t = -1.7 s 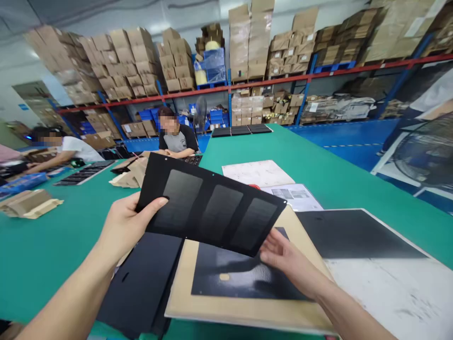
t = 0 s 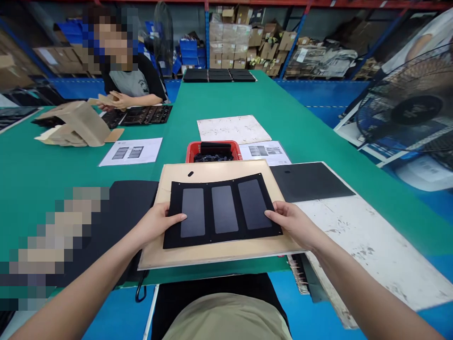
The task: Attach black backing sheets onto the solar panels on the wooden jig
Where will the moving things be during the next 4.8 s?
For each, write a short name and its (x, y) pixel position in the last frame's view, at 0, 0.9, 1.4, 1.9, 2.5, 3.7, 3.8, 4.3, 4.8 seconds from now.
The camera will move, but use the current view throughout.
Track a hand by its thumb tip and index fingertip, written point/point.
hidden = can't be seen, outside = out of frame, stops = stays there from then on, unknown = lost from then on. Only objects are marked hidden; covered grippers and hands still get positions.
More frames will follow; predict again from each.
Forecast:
right hand: (264, 210)/(274, 219) (264, 211)/(281, 216) (270, 216)/(278, 218) (270, 216)/(278, 219) (267, 218)/(278, 223) (183, 204)/(175, 200) (181, 204)/(172, 200) (178, 198)/(171, 195) (164, 308)/(156, 265)

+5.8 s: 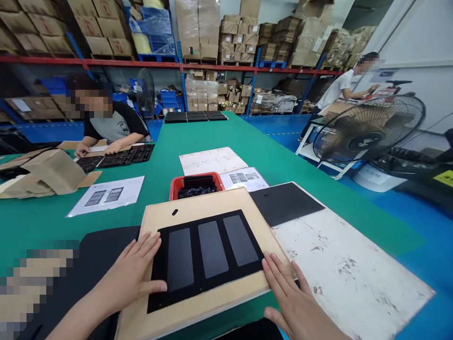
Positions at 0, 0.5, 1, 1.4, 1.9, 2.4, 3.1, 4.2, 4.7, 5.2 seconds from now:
black three-cell solar panel: (212, 249) (212, 249) (212, 251) (212, 252) (213, 252) (212, 253) (215, 261) hidden hidden hidden
left hand: (163, 283)/(164, 240) (167, 266)/(165, 242) (161, 260)/(163, 243) (158, 261)/(161, 244) (148, 245)/(149, 249) (143, 254)/(150, 259) (195, 337)/(208, 300) (194, 274)/(181, 237) (200, 274)/(177, 238) (201, 267)/(179, 237)
right hand: (264, 306)/(258, 262) (237, 232)/(236, 214) (239, 228)/(237, 214) (245, 233)/(240, 215) unknown

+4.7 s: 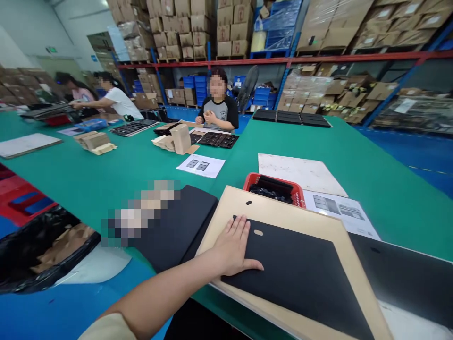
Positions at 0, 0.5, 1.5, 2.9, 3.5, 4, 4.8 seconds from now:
black backing sheet with slot: (292, 272) (290, 275) (278, 264) (282, 267) (279, 277) stops
small black oval piece: (248, 202) (248, 202) (248, 202) (263, 225) (259, 239) (258, 243) (258, 243)
left hand: (266, 269)/(249, 223) (266, 263)/(250, 223) (267, 268)/(247, 223) (261, 223)/(263, 229) (236, 254)/(254, 249) stops

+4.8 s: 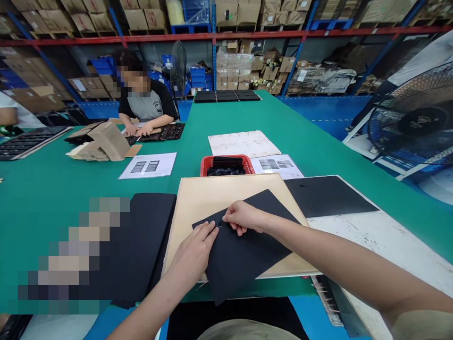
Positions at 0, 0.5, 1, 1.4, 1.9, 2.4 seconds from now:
black backing sheet with slot: (244, 244) (244, 244) (245, 244) (245, 244) (245, 243) (243, 223)
left hand: (204, 242)/(218, 230) (204, 239)/(219, 228) (201, 239)/(221, 224) (199, 236)/(221, 220) (204, 231)/(225, 219) (208, 219)/(217, 207)
right hand: (225, 219)/(231, 224) (223, 219)/(233, 226) (223, 219)/(228, 225) (236, 209)/(234, 214) (236, 209)/(233, 213) (234, 210)/(223, 204)

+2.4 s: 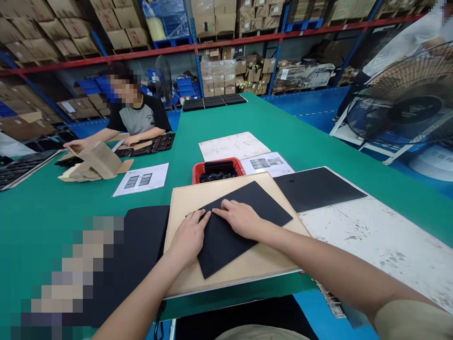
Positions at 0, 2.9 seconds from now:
black backing sheet with slot: (237, 227) (323, 186)
right hand: (225, 216)/(215, 211) (341, 167)/(337, 181)

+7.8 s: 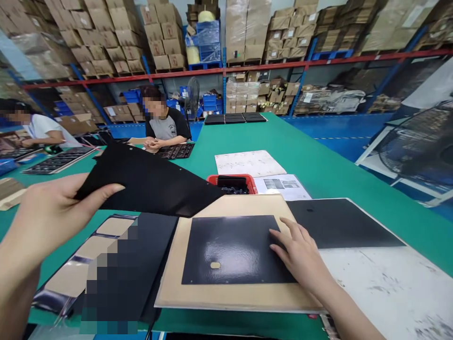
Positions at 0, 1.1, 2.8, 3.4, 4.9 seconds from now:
black three-cell solar panel: (152, 182) (240, 245) (242, 244) (240, 249) (230, 248)
left hand: (119, 185)/(103, 195) (207, 247)/(204, 245) unknown
right hand: (272, 243)/(268, 230) (281, 252)/(277, 253) (291, 254)/(298, 261) (288, 257)/(298, 266) (200, 235)/(194, 235)

